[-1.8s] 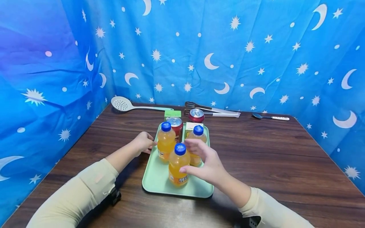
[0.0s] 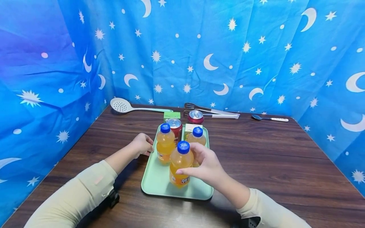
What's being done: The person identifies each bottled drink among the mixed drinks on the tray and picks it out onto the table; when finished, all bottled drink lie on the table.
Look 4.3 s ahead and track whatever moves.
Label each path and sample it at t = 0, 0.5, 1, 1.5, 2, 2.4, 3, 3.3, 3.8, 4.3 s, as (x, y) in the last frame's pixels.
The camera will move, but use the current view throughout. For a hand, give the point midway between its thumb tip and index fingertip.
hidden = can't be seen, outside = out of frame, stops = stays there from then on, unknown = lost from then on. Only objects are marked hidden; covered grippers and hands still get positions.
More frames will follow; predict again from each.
orange soda bottle with blue cap: (181, 166) (189, 167) (203, 171) (221, 168) (234, 160) (239, 149) (238, 135) (237, 130) (236, 126) (234, 125)
right hand: (182, 158) (190, 158) (206, 162) (224, 159) (239, 151) (243, 140) (242, 127) (240, 122) (239, 117) (239, 116)

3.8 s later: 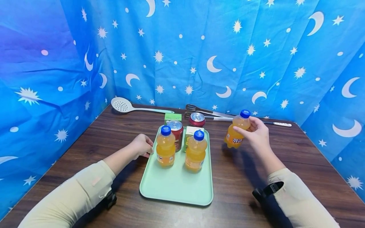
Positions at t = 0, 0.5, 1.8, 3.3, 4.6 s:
right hand: (242, 121) (241, 120) (239, 121) (242, 136) (214, 143)

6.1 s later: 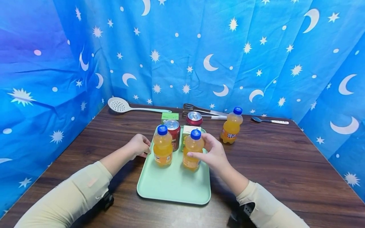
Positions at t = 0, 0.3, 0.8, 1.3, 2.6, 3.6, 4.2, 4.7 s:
orange soda bottle with blue cap: (193, 151) (193, 151) (194, 151) (199, 151) (228, 150) (236, 146) stops
right hand: (194, 143) (195, 142) (195, 143) (201, 144) (232, 141) (240, 137) (239, 136) (242, 135)

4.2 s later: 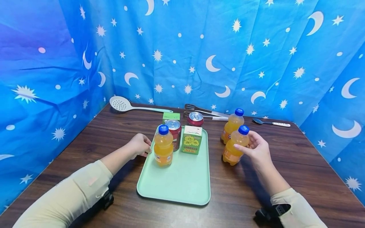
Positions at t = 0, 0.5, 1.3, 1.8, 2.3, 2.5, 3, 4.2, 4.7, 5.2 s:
right hand: (240, 137) (243, 137) (257, 146) (253, 158) (236, 161) (230, 160) (215, 158) (195, 150) (188, 148) (181, 142)

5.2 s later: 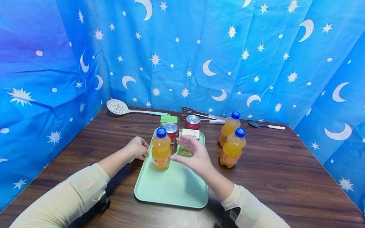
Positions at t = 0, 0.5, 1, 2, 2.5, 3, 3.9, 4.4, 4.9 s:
orange soda bottle with blue cap: (161, 150) (161, 150) (161, 150) (161, 150) (161, 151) (165, 153) (174, 163) (184, 167) (197, 169)
right hand: (179, 145) (173, 143) (167, 143) (161, 141) (161, 141) (165, 143) (175, 152) (186, 155) (200, 158)

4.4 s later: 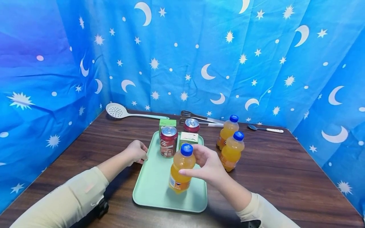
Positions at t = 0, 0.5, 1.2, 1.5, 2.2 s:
orange soda bottle with blue cap: (182, 170) (195, 172) (222, 175) (231, 178) (237, 182)
right hand: (185, 158) (198, 161) (227, 164) (237, 168) (242, 171)

